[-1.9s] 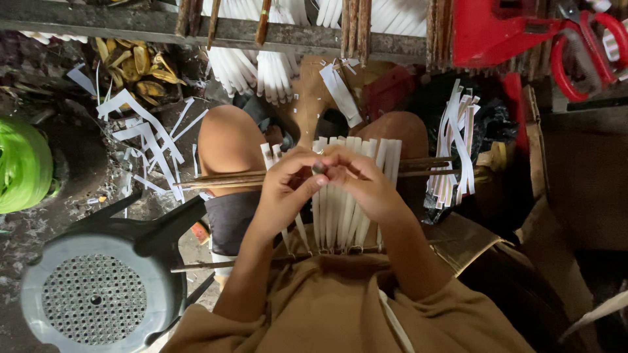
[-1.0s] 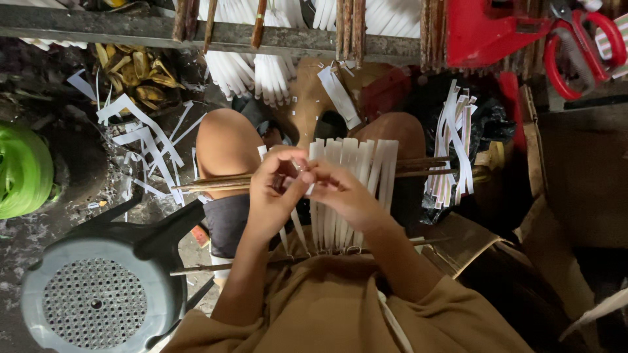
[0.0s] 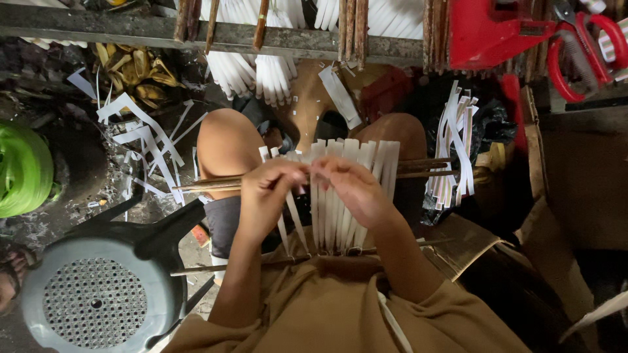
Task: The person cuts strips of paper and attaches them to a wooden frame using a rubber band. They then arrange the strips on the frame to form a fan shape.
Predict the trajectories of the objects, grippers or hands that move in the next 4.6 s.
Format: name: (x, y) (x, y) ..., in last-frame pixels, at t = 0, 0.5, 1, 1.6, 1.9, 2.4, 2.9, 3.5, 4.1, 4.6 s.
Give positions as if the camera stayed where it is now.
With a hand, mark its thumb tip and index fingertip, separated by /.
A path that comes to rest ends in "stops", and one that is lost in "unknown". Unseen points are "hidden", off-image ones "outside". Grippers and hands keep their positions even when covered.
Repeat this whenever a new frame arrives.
row of white candles tied to a stick: (339, 201) (339, 201) (339, 201) (338, 197) (337, 194) (339, 191) (332, 196) (326, 195) (331, 192) (325, 191)
left hand: (304, 174)/(307, 168) (323, 170)/(309, 151) (315, 174)/(314, 170) (333, 175)/(326, 155) (328, 176)/(324, 156) (313, 198)/(300, 184) (310, 183)/(293, 167) (317, 185)/(301, 165) (316, 197)/(326, 170) (262, 173)/(255, 139)
right hand: (330, 175)/(330, 182) (319, 185)/(334, 169) (366, 152)/(365, 137) (339, 150)/(347, 151) (329, 156)/(333, 145) (325, 159)/(337, 163) (312, 163)/(316, 167) (304, 169)/(318, 176) (281, 213)/(289, 132) (274, 200)/(264, 144)

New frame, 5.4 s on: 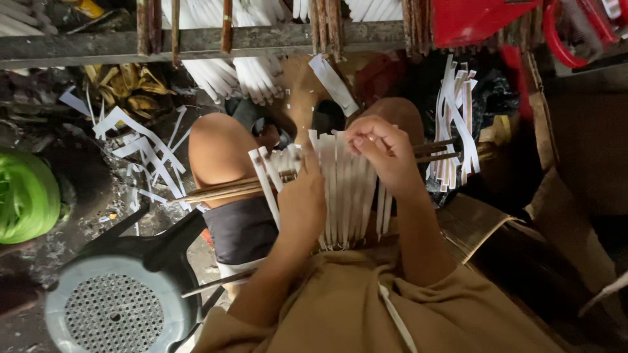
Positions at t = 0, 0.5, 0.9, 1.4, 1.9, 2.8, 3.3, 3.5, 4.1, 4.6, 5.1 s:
left hand: (318, 177)/(307, 142) (323, 170)/(313, 150) (328, 183)/(313, 162) (319, 180)/(331, 175) (253, 166)/(274, 174) (258, 170)/(271, 178) (240, 152)/(251, 127) (253, 171)/(273, 140) (317, 176)/(319, 171) (332, 177)/(315, 137) (335, 171)/(328, 151)
right hand: (353, 138)/(350, 134) (326, 145)/(330, 137) (311, 166)/(318, 160) (309, 187)/(309, 116) outside outside (312, 181)/(304, 178) (278, 191)/(285, 195) (335, 143)/(335, 145) (351, 144)/(358, 143) (332, 150)/(338, 141)

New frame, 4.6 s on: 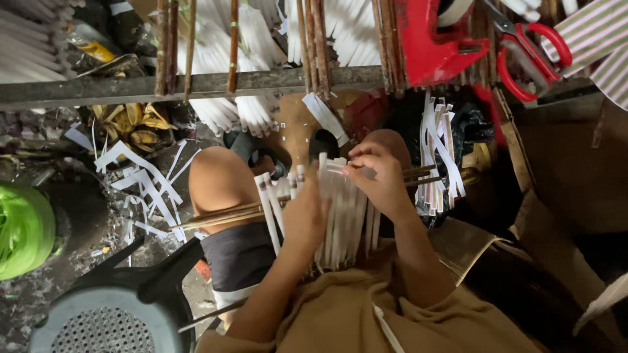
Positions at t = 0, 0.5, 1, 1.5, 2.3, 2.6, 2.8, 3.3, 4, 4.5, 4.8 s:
left hand: (326, 202)/(310, 165) (329, 195)/(322, 177) (320, 218)/(310, 198) (284, 193)/(281, 178) (290, 197)/(300, 184) (320, 203)/(316, 176) (318, 199)/(316, 163) (330, 193)/(320, 175) (334, 197)/(319, 181) (321, 207)/(324, 198) (291, 200)/(302, 202)
right hand: (342, 170)/(349, 169) (325, 175)/(330, 167) (309, 198)/(322, 197) (290, 235)/(297, 151) (325, 176)/(320, 170) (363, 161)/(361, 156) (349, 171)/(349, 161) (341, 171)/(338, 160) (319, 189)/(324, 182) (313, 201)/(316, 174) (350, 167)/(355, 143)

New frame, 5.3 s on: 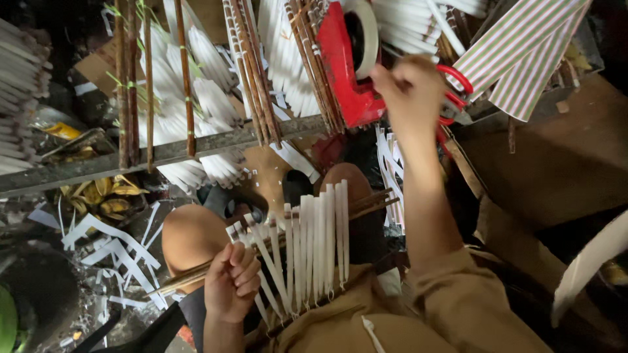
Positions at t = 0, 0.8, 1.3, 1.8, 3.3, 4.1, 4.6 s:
left hand: (230, 246)/(233, 262) (234, 244)/(246, 250) (234, 235)/(244, 215) (246, 241)/(263, 228) (312, 238)/(300, 221) (239, 233)/(239, 206) (237, 239)/(260, 218)
right hand: (373, 67)/(394, 102) (380, 87)/(425, 45) (277, 248)/(276, 258) (268, 252)/(276, 249) (299, 225)/(308, 220) (273, 254)/(264, 203) (271, 247)/(266, 203)

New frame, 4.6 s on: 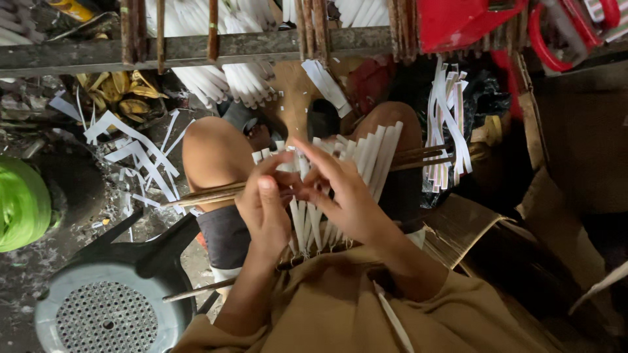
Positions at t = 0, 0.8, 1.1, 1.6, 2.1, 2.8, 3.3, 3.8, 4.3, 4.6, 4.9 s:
left hand: (259, 175)/(287, 153) (344, 170)/(346, 149) (345, 170)/(342, 160) (334, 199)/(327, 177) (296, 175)/(302, 172) (249, 181)/(260, 202) (270, 179)/(280, 200) (238, 159)/(233, 120) (250, 169)/(276, 153) (353, 170)/(353, 154) (349, 165)/(344, 136)
right hand: (296, 189)/(298, 138) (364, 157)/(367, 146) (344, 161)/(351, 150) (326, 173)/(329, 166) (370, 141)/(386, 88) (482, 24)/(487, 57) outside (306, 180)/(303, 185) (283, 185)/(281, 170) (384, 140)/(381, 138) (390, 148)/(400, 143)

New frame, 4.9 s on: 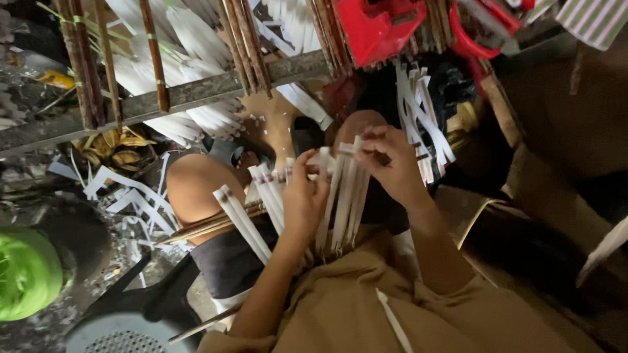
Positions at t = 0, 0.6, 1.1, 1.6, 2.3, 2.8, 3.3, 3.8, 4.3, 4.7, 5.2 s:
row of white candles tied to a stick: (299, 204) (295, 208) (299, 216) (296, 214) (297, 214) (297, 214) (301, 203) (296, 206) (297, 215) stops
left hand: (322, 178)/(312, 152) (324, 193)/(311, 179) (317, 209)/(303, 193) (298, 215)/(309, 199) (225, 208)/(243, 186) (301, 180)/(313, 185) (328, 186)/(320, 167) (324, 184)/(319, 174) (313, 207)/(305, 187) (272, 199)/(286, 199) (204, 218)/(210, 213)
right hand: (353, 156)/(362, 150) (321, 177)/(330, 178) (299, 198)/(317, 193) (276, 245)/(269, 168) (248, 225)/(229, 179) (343, 167)/(343, 164) (352, 161)/(355, 152) (321, 175)/(324, 169) (300, 190)/(303, 173) (288, 194)/(290, 140) outside/(397, 16)

